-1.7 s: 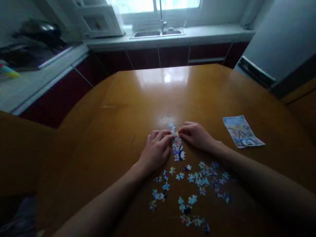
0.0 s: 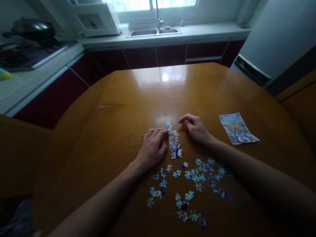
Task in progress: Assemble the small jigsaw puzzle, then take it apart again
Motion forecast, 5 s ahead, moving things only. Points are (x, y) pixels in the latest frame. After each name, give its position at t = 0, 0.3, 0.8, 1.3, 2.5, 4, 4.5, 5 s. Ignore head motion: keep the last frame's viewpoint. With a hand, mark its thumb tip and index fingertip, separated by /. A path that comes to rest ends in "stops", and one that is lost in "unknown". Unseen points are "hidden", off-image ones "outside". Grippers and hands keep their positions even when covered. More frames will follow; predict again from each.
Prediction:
right hand: (186, 122)/(180, 124) (186, 122)/(180, 123) (186, 122)/(180, 124) (175, 147)/(171, 150) (199, 148)/(202, 151) (209, 119)/(204, 118) (206, 121)/(201, 121) (186, 125)/(180, 124)

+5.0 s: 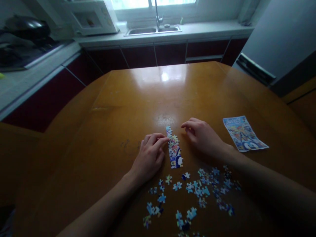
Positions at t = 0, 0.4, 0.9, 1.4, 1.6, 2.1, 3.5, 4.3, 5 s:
right hand: (187, 130)/(181, 129) (185, 131)/(180, 134) (184, 131)/(180, 134) (184, 131)/(180, 134) (184, 131)/(180, 134) (184, 131)/(180, 134) (186, 129)/(181, 130) (246, 151)/(238, 148) (218, 175)/(215, 180)

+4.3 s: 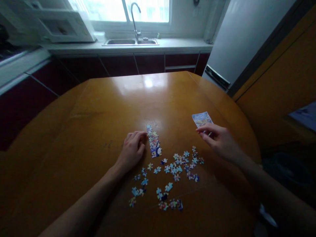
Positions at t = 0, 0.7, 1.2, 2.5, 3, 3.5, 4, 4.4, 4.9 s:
right hand: (201, 133)/(197, 133) (187, 156)/(185, 159) (184, 159)/(184, 163) (191, 138)/(189, 138) (193, 136)/(191, 137) (196, 140)/(193, 142) (195, 145)/(196, 147) stops

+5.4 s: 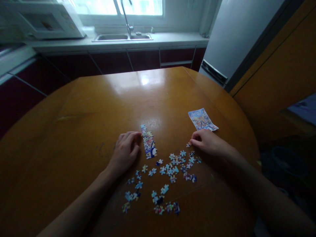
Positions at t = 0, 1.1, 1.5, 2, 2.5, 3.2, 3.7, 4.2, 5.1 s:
yellow-green jigsaw piece: (145, 169) (145, 169) (145, 169) (145, 169) (145, 169) (146, 167) (149, 130) (148, 131) (147, 150)
pale blue patterned jigsaw piece: (183, 153) (174, 150) stops
right hand: (191, 142)/(193, 145) (175, 150)/(174, 152) (174, 147)/(169, 148) (147, 169)/(145, 173) (151, 163)/(151, 168) (151, 165)/(150, 169) (153, 129)/(152, 131) (152, 130)/(150, 132) (149, 149)/(149, 151)

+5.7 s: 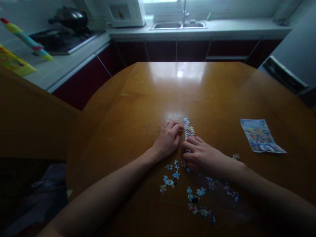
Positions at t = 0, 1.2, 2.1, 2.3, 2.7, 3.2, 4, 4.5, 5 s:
white and navy jigsaw piece: (173, 183) (173, 183) (173, 183) (173, 183) (173, 182) (174, 183) (174, 190) stops
right hand: (187, 164)/(187, 163) (182, 159)/(184, 162) (173, 181)/(170, 183) (173, 181)/(167, 182) (173, 179)/(176, 184) (173, 177)/(175, 182) (177, 192)/(179, 199) (216, 154)/(214, 153) (236, 142)/(231, 141)

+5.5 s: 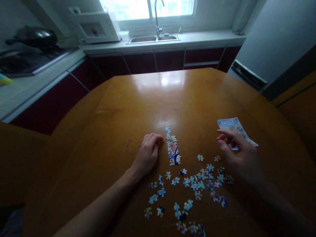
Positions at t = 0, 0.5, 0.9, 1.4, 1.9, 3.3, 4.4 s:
light blue jigsaw piece: (178, 214) (178, 214) (178, 214) (178, 214) (179, 214) (200, 157) (200, 157)
right hand: (220, 141)/(218, 132) (223, 139)/(220, 132) (216, 145)/(213, 143) (184, 200)/(186, 202) (179, 209)/(183, 211) (212, 162)/(212, 163) (205, 175)/(197, 177)

